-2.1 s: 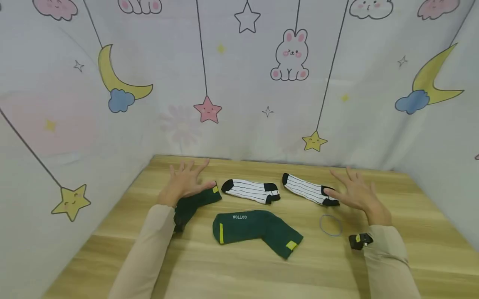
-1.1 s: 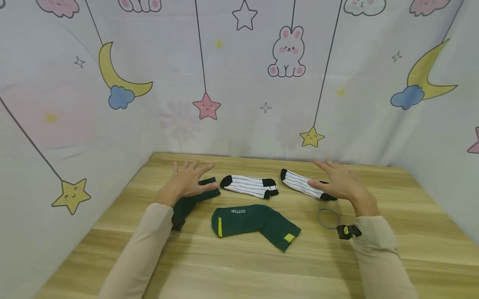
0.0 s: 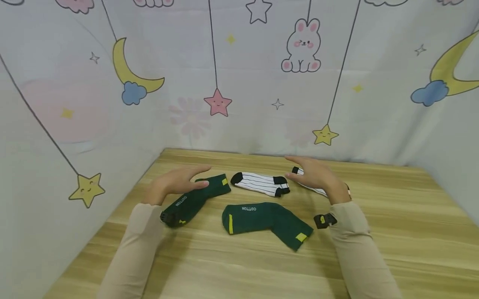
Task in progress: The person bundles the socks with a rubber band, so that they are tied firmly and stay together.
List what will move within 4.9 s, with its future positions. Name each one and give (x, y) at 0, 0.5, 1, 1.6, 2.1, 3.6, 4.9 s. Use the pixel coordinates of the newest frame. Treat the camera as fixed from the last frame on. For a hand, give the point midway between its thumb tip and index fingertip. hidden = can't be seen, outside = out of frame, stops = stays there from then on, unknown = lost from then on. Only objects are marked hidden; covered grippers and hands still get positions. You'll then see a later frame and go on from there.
left hand: (207, 175) (198, 187) (190, 194) (178, 207) (167, 212) stops
right hand: (280, 165) (266, 168) (254, 171) (233, 176) (218, 180) (219, 195) (228, 193)

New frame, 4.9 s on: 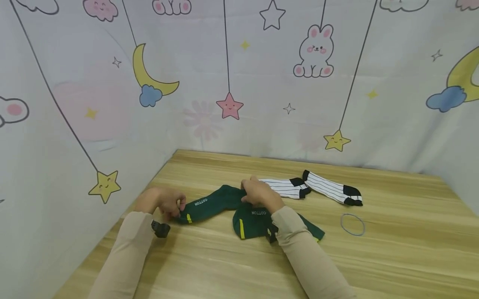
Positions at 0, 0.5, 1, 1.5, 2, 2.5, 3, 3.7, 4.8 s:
dark green sock with yellow marks: (212, 203) (211, 204) (213, 202) (218, 200) (230, 197) (246, 195) (264, 194) (280, 196) (281, 208)
left hand: (176, 213) (175, 209) (177, 203) (183, 195) (192, 194) (206, 192) (222, 191) (237, 193) (239, 201)
right hand: (237, 194) (238, 194) (238, 191) (245, 186) (258, 184) (276, 185) (293, 185) (310, 189) (316, 202)

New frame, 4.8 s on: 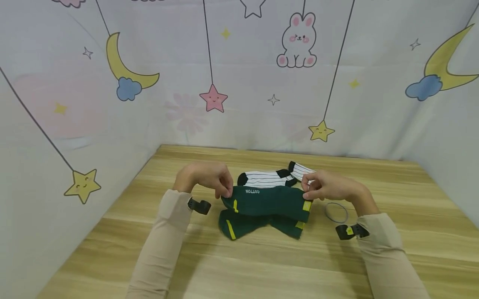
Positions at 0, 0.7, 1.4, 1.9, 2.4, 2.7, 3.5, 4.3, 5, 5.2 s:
dark green sock with yellow marks: (266, 201) (265, 210) (271, 211) (274, 202) (274, 199) (273, 200) (279, 209) stops
white striped sock with black toe: (265, 179) (265, 179) (265, 179) (265, 179) (265, 179) (265, 179) (265, 179) (265, 179) (274, 182) (275, 184)
left hand: (225, 196) (227, 208) (227, 207) (233, 200) (234, 196) (234, 196) (239, 192) (244, 175) (243, 185) (243, 186)
right hand: (300, 194) (297, 205) (298, 208) (296, 201) (295, 196) (294, 196) (290, 191) (283, 178) (281, 182) (282, 182)

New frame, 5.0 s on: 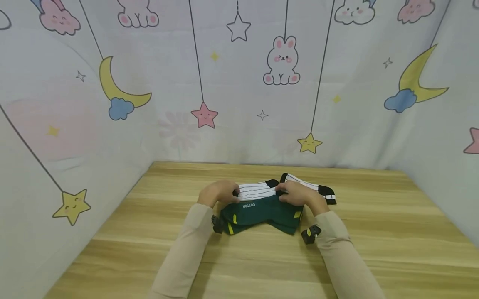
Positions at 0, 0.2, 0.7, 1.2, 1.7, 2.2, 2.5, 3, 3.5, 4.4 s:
white striped sock with black toe: (257, 191) (257, 193) (258, 199) (259, 198) (260, 198) (260, 195) (260, 194) (260, 191) (264, 196) (268, 215)
left hand: (235, 198) (235, 198) (233, 202) (235, 201) (236, 198) (237, 190) (238, 188) (238, 189) (239, 193) (242, 208)
right hand: (272, 194) (273, 193) (275, 202) (275, 197) (279, 199) (277, 191) (275, 190) (279, 187) (284, 186) (292, 205)

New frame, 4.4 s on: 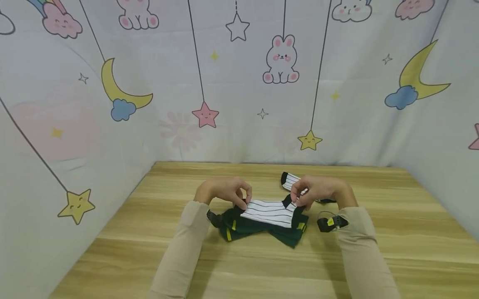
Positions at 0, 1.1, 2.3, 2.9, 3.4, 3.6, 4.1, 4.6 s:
left hand: (242, 206) (238, 215) (240, 204) (240, 204) (242, 203) (244, 203) (252, 197) (261, 190)
right hand: (292, 203) (292, 214) (290, 201) (294, 204) (294, 203) (294, 203) (295, 195) (306, 187)

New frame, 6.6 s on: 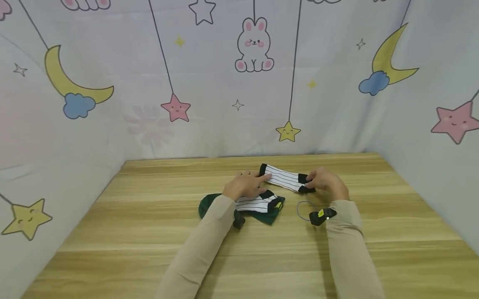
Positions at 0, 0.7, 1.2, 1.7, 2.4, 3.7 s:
white striped sock with black toe: (287, 179) (285, 183) (281, 186) (276, 184) (273, 181) (267, 176)
left hand: (265, 181) (260, 182) (252, 182) (247, 181) (249, 171) (246, 170)
right hand: (301, 183) (299, 183) (296, 182) (294, 178) (292, 175) (291, 165)

